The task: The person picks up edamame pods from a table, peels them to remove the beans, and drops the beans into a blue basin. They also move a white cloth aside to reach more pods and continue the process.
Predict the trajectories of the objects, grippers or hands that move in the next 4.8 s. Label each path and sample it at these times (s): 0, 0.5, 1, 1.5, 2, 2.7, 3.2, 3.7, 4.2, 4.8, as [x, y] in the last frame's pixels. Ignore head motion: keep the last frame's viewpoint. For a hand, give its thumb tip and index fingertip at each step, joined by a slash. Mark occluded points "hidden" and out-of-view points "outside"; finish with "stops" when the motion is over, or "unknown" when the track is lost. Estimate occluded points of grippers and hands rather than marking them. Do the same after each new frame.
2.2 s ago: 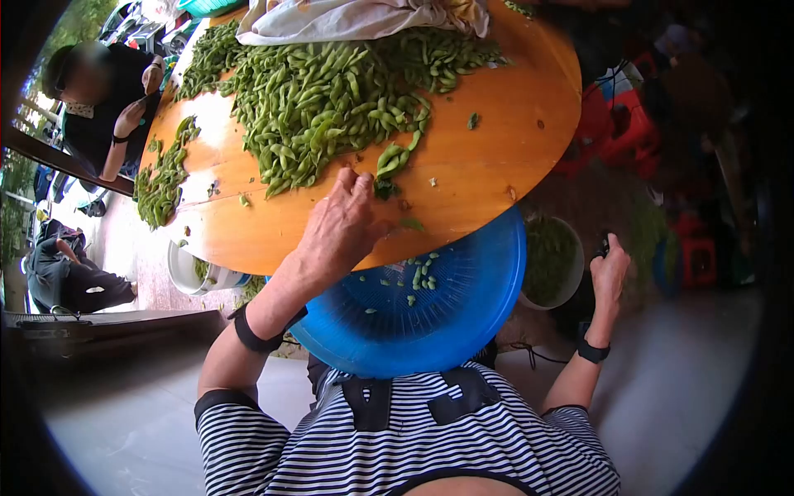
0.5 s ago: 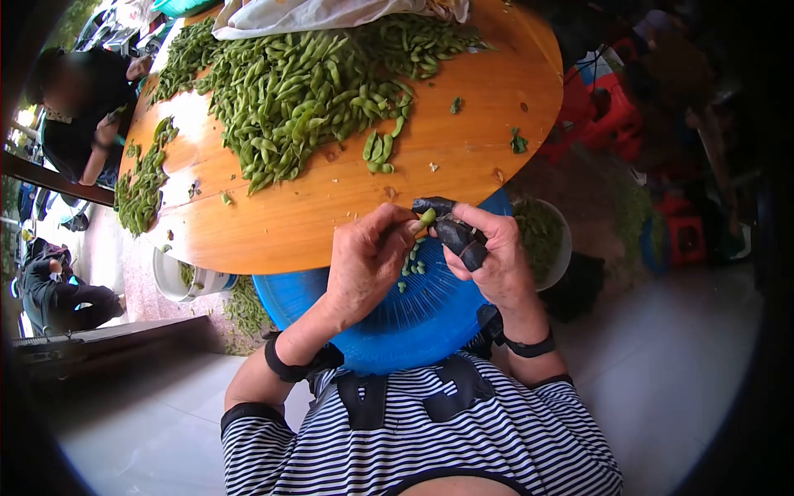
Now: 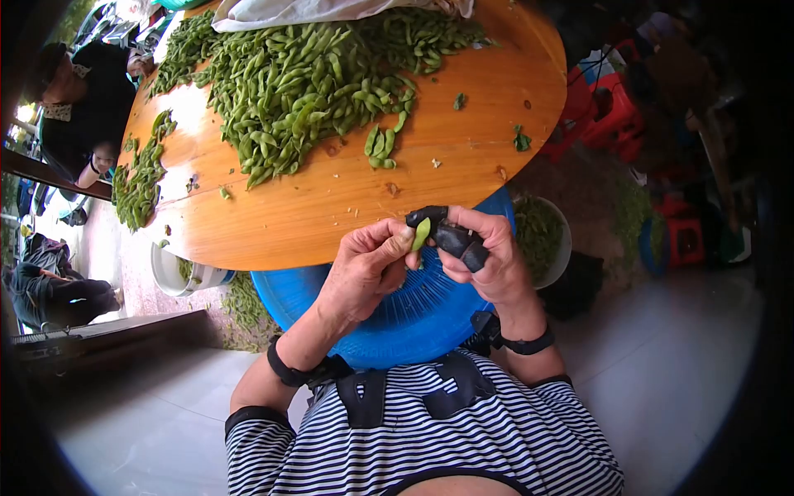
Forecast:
green edamame pod: [421, 233] [410, 231] [404, 244] [415, 253] [541, 200] hidden hidden hidden hidden hidden
green edamame pod: hidden hidden hidden hidden hidden [421, 218] [419, 236] [427, 238] [415, 236] [414, 238]
left hand: [406, 231]/[414, 244] [400, 240]/[405, 245] [403, 244]/[422, 248] [405, 251]/[422, 243] [381, 235]/[398, 224] [418, 221]/[413, 216] [415, 242]/[400, 237] [422, 243]/[414, 238] [408, 248]/[409, 233] [411, 243]/[414, 257]
right hand: [461, 240]/[431, 239] [433, 260]/[429, 239] [423, 278]/[422, 245] [436, 271]/[434, 247] [577, 235]/[576, 204] [435, 239]/[432, 230] [436, 254]/[441, 236] [455, 242]/[436, 244] [434, 261]/[432, 242] [429, 258]/[430, 239]

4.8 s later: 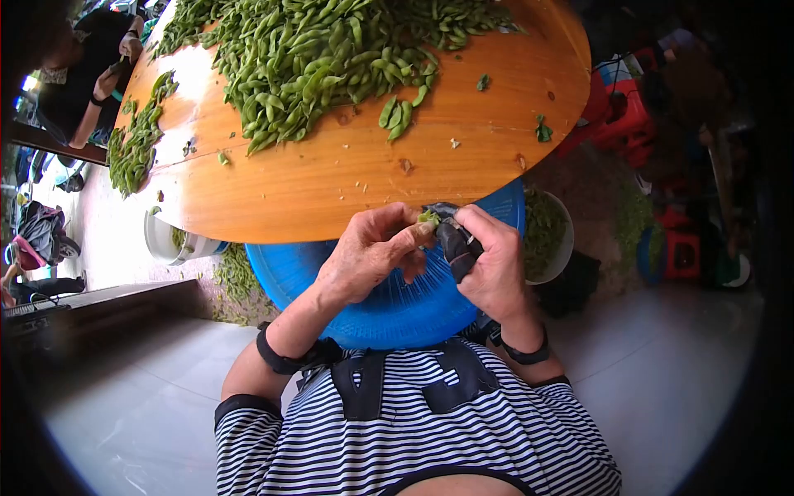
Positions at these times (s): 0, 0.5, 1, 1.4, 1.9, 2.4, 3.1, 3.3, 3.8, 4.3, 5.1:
green edamame pod: [428, 221] [455, 223] hidden hidden hidden hidden hidden hidden hidden hidden hidden
green edamame pod: hidden hidden hidden [431, 142] [452, 196] [459, 185] [449, 188] [448, 187] [452, 193] [451, 197] hidden
left hand: [424, 226]/[426, 241] [425, 244]/[440, 246] [397, 129]/[399, 120] [407, 160]/[412, 147] [436, 210]/[438, 211] [447, 197]/[443, 201] [440, 188]/[446, 195] [443, 188]/[462, 182] [443, 193]/[461, 201] [440, 197]/[452, 206] [376, 108]/[380, 99]
right hand: [443, 244]/[445, 223] [471, 245]/[472, 233] [579, 230]/[579, 196] [508, 207]/[498, 182] [464, 225]/[461, 210] [477, 213]/[473, 192] [468, 215]/[468, 192] [454, 214]/[469, 187] [477, 212]/[470, 211] [474, 222]/[476, 206] [594, 242]/[597, 207]

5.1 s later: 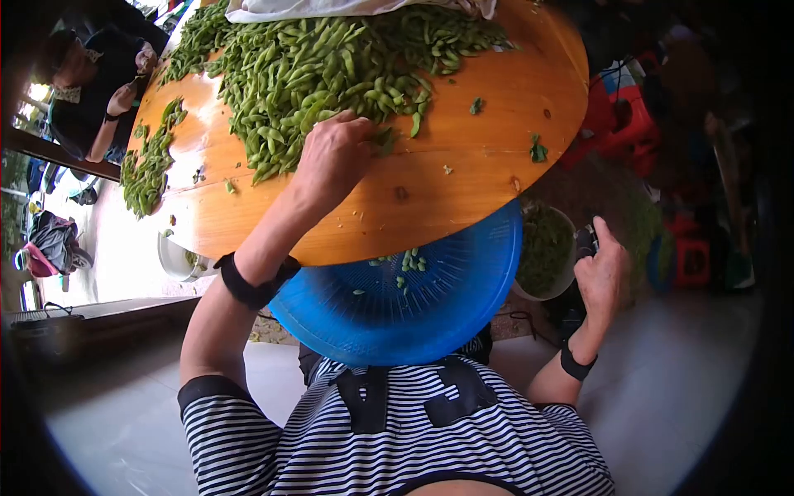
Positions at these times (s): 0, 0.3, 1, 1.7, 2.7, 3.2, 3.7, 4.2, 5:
green edamame pod: hidden hidden [449, 222] [442, 234] [441, 262] [439, 261] [452, 249] hidden hidden
left hand: [369, 140]/[373, 130] [375, 156]/[383, 147] [437, 228]/[436, 237] [438, 248]/[430, 242] [439, 256]/[438, 269] [440, 252]/[451, 266] [440, 265]/[455, 271] [379, 149]/[390, 143] [445, 224]/[445, 234]
right hand: [591, 260]/[594, 224] [544, 237]/[538, 206] [469, 239]/[459, 235] [457, 258]/[460, 241] [464, 252]/[451, 229] [463, 246]/[451, 227] [485, 234]/[465, 218] [604, 253]/[605, 221] [464, 260]/[455, 237]

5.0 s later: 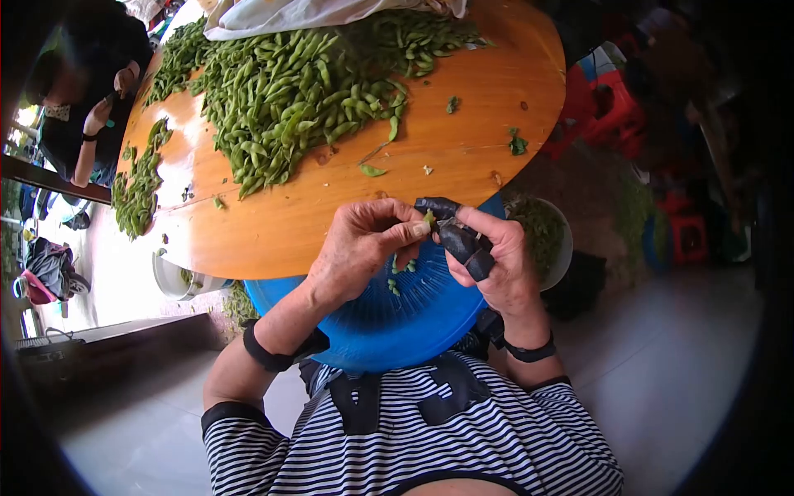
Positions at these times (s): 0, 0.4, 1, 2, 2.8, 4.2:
green edamame pod: [428, 219] [417, 234] [410, 263] [404, 268] [403, 272] [412, 270]
left hand: [426, 222]/[427, 233] [407, 232]/[411, 246] [399, 261]/[397, 272] [402, 276]/[408, 285] [406, 290]/[400, 287] [411, 271]/[422, 264]
right hand: [447, 256]/[437, 235] [448, 246]/[427, 242] [425, 283]/[419, 260] [424, 278]/[410, 244] [420, 287]/[406, 267] [428, 269]/[422, 237]

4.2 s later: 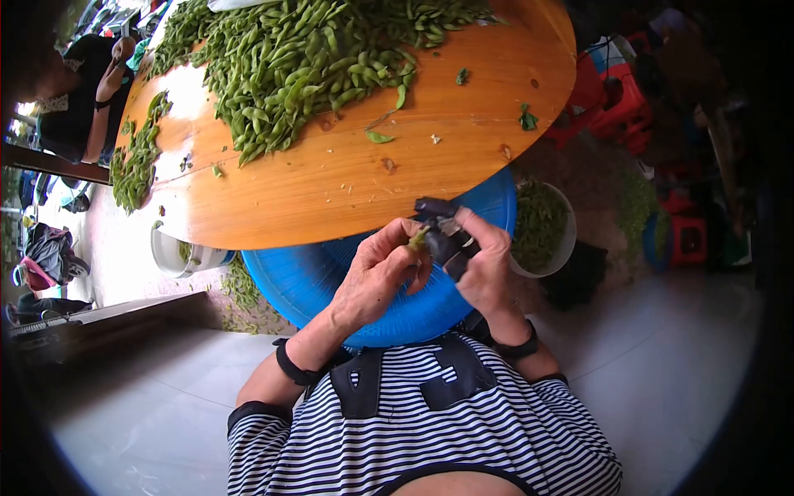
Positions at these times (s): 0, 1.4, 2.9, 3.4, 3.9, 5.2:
light green pod scrap: [378, 136] [446, 153] [548, 118] stops
green edamame pod: hidden hidden [422, 167] [403, 208] [421, 216] [425, 214]
left hand: [416, 241]/[429, 235] [386, 93]/[392, 95] [414, 166]/[412, 175] [402, 215]/[404, 210] [411, 223]/[420, 220] [405, 212]/[417, 227]
right hand: [435, 239]/[430, 205] [339, 236]/[312, 215] [447, 178]/[434, 175] [421, 241]/[426, 203] [439, 234]/[443, 210] [434, 240]/[430, 229]

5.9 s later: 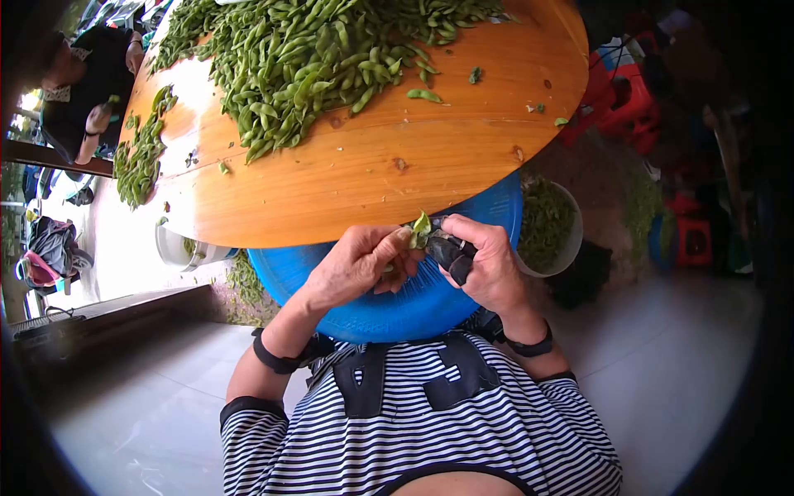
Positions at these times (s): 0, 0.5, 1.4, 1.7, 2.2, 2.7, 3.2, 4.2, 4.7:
green edamame pod: [419, 231] [521, 192] hidden hidden hidden hidden hidden hidden hidden
green edamame pod: [424, 95] [424, 95] [450, 184] [433, 197] [434, 216] [426, 233] [421, 227] hidden hidden
handful of edamame pods: hidden hidden hidden hidden hidden hidden hidden [412, 49] [367, 125]
left hand: [411, 235]/[410, 253] [416, 277]/[427, 273] [439, 184]/[440, 192] [421, 204]/[420, 208] [432, 228]/[426, 232] [417, 222]/[419, 247] [416, 233]/[426, 231] [410, 58]/[426, 44] [412, 48]/[418, 34]
right hand: [441, 257]/[434, 239] [526, 224]/[524, 209] [474, 212]/[464, 197] [455, 227]/[444, 214] [452, 236]/[448, 234] [452, 257]/[448, 254] [447, 250]/[444, 226] [589, 235]/[586, 206] [578, 221]/[573, 192]

